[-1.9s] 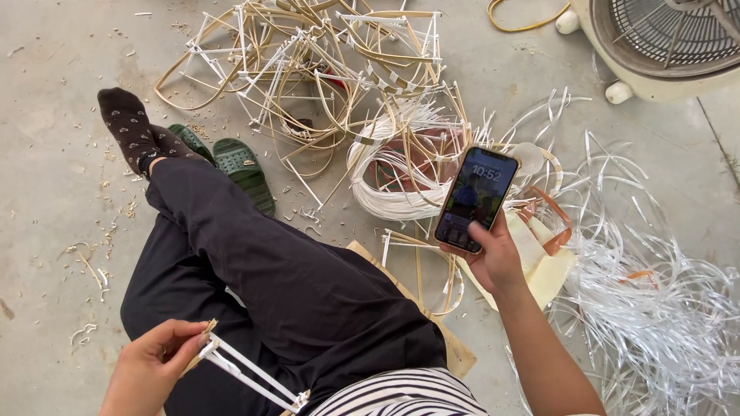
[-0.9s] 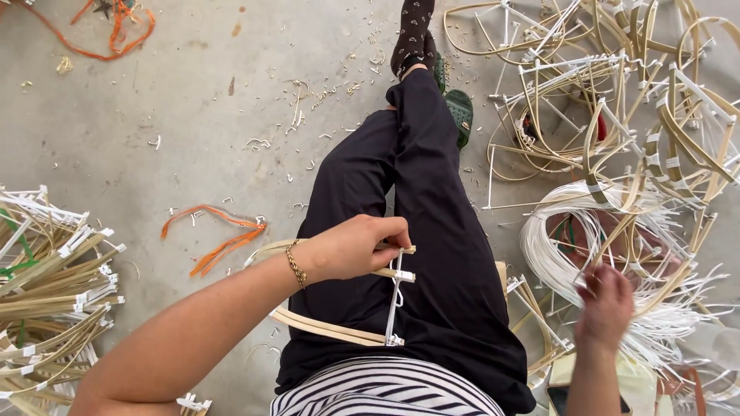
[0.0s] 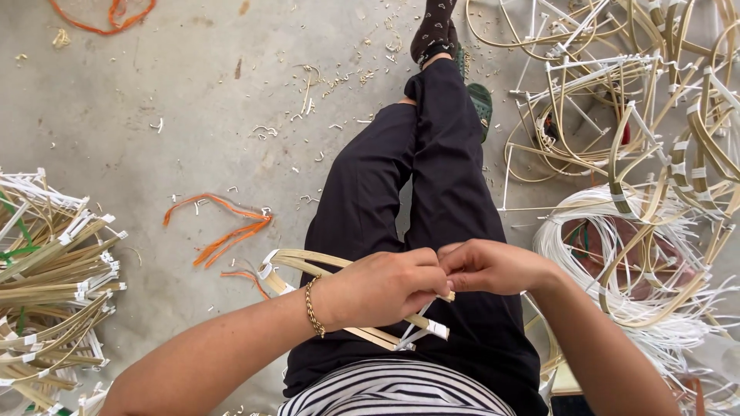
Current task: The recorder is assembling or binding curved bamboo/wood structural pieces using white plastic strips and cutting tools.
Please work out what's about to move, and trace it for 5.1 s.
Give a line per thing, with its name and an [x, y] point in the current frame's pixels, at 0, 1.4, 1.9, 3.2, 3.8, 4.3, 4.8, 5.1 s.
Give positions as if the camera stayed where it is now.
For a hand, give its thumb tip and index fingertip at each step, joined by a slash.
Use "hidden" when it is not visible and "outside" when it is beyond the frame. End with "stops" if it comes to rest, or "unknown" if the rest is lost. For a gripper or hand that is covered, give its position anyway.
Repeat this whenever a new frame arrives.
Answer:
U-shaped bamboo frame with white crossbars: [353, 300] [359, 291] [358, 296] [355, 285] [360, 291] [357, 293] [354, 299] [353, 289]
left hand: [439, 302]/[444, 295] [431, 262]/[438, 254] [427, 265]/[431, 261] [431, 264]/[424, 251] [448, 264]/[433, 260] [438, 271]/[433, 259] [440, 266]/[437, 256] [443, 250]/[443, 243]
right hand: [444, 289]/[443, 293] [453, 268]/[446, 251] [454, 205]/[446, 222] [438, 288]/[432, 276] [448, 229]/[437, 259] [433, 219]/[437, 245] [434, 262]/[438, 252] [448, 248]/[448, 243]

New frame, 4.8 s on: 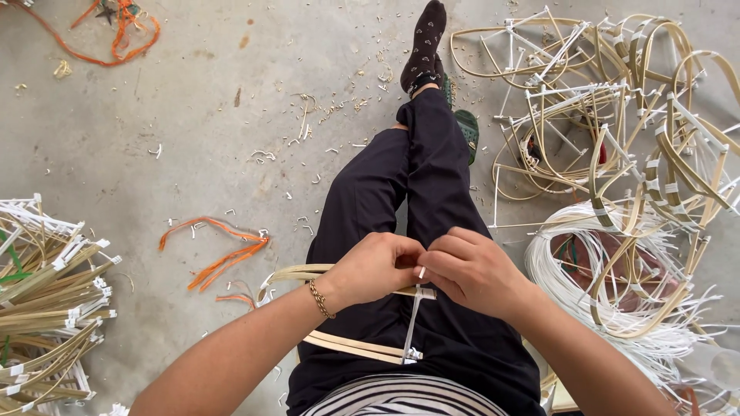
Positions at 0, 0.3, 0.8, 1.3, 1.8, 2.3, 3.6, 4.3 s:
left hand: [428, 277]/[424, 268] [430, 262]/[429, 255] [428, 288]/[428, 279] [429, 297]/[432, 291] [426, 316]/[427, 308] [433, 287]/[433, 280] [425, 279]/[431, 273] [431, 281]/[423, 276]
right hand: [422, 272]/[425, 263] [434, 260]/[434, 255] [443, 296]/[420, 289] [447, 311]/[439, 305] [447, 333]/[431, 324] [456, 297]/[455, 286] [449, 281]/[444, 267] [449, 278]/[438, 269]

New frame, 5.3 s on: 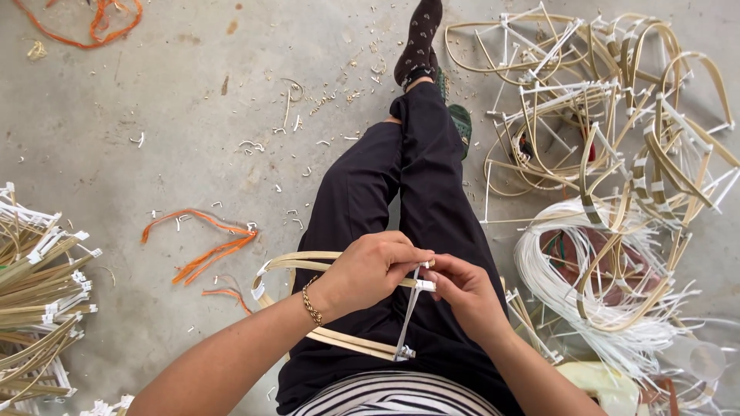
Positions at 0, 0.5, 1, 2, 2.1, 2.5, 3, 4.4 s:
U-shaped bamboo frame with white crossbars: [345, 303] [345, 306] [344, 306] [346, 307] [344, 307] [335, 281] [417, 232] [432, 301]
left hand: [414, 267]/[430, 259] [410, 269]/[429, 262] [413, 266]/[429, 257] [415, 273]/[422, 271] [409, 274]/[420, 271] [389, 245]/[405, 208] [355, 162]/[364, 165] [472, 221]/[496, 161]
right hand: [429, 275]/[420, 262] [426, 274]/[420, 263] [424, 269]/[418, 266] [424, 277]/[419, 274] [422, 274]/[420, 273] [463, 243]/[444, 233] [456, 272]/[454, 242] [449, 246]/[425, 242]

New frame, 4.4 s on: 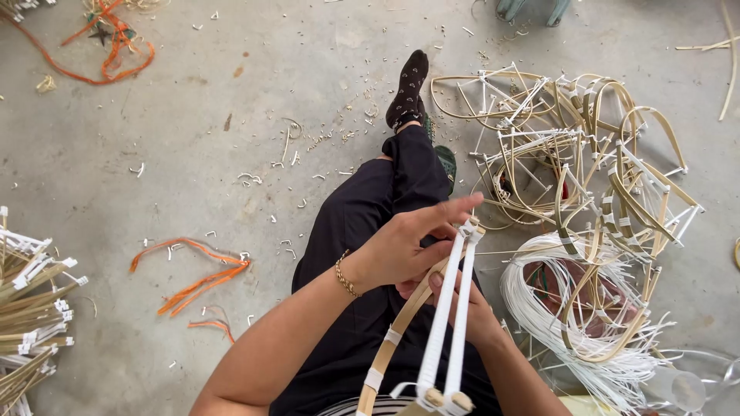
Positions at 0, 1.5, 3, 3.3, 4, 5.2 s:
U-shaped bamboo frame with white crossbars: [422, 329] [359, 275] hidden [306, 282] [325, 263] [356, 328]
red-handled pruning shears: [564, 191] [564, 191] [568, 182] [568, 188] [644, 248] [464, 313]
left hand: [457, 251]/[476, 197] [376, 238]/[385, 225] unknown
right hand: [436, 277]/[414, 274] [500, 278]/[498, 273] [555, 199]/[579, 195] [563, 195]/[561, 207] [618, 275]/[608, 287] [496, 352]/[479, 303]

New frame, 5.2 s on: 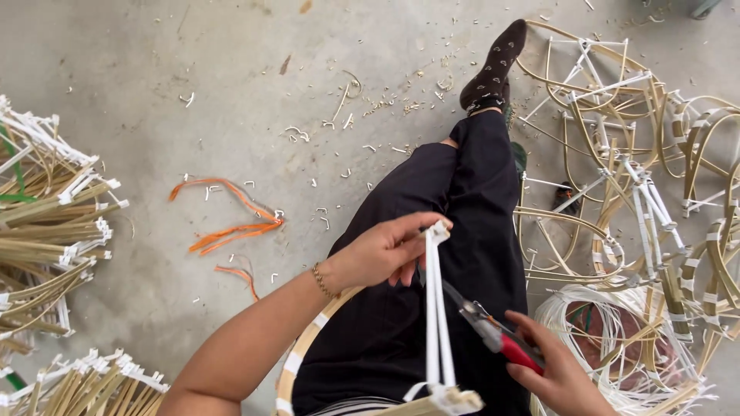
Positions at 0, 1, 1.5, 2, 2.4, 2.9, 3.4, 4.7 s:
U-shaped bamboo frame with white crossbars: [376, 329] [385, 338] [376, 303] [375, 326] [372, 326] [379, 313] [413, 329] [394, 362]
red-handled pruning shears: [491, 330] [482, 323] [482, 323] [482, 323] [482, 323] [482, 323] [498, 357] [496, 340]
left hand: [428, 243]/[450, 223] [444, 275]/[467, 260] [433, 297]/[451, 272] [449, 381]/[449, 357] [438, 372]/[448, 363] [446, 352]/[461, 338] [429, 231]/[455, 195] [443, 299]/[457, 301]
right hand: [511, 369]/[508, 314] [485, 289]/[489, 252] [480, 285]/[469, 313] [481, 366]/[476, 400] [464, 383]/[474, 411] [477, 356]/[470, 384] [510, 400]/[530, 336] [481, 375]/[481, 323]

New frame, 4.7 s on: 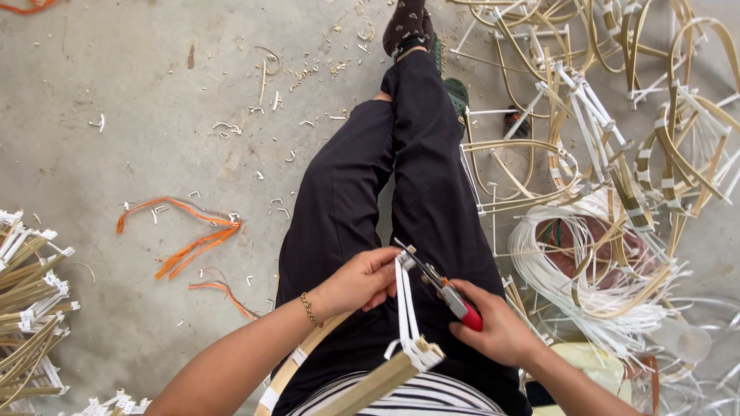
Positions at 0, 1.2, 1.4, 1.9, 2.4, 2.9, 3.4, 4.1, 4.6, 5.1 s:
U-shaped bamboo frame with white crossbars: [364, 341] [368, 318] [366, 314] [339, 330] [335, 330] [368, 219] [392, 204] [190, 134] [242, 177] [242, 177]
red-handled pruning shears: [449, 294] [463, 197] [484, 227] [458, 281] [445, 264] [392, 296] stops
U-shaped bamboo frame with white crossbars: [520, 176] [520, 176] [520, 176] [520, 176] [520, 176] [520, 176] [520, 176] [520, 176] [509, 168] [548, 127]
left hand: [399, 267]/[415, 265] [415, 249]/[422, 203] [408, 237]/[419, 241] [388, 252]/[384, 278] [383, 254]/[377, 278] [332, 163]/[342, 147] [297, 158]/[308, 134] [144, 157]/[136, 145] [228, 188]/[224, 183] [420, 229]/[438, 186]
right hand: [452, 329]/[444, 280] [430, 248]/[429, 206] [481, 289]/[468, 231] [469, 336]/[449, 255] [452, 309]/[445, 270] [424, 327]/[414, 277] [426, 283]/[435, 232] [458, 245]/[467, 205] [498, 201]/[504, 189] [654, 174]/[603, 182]

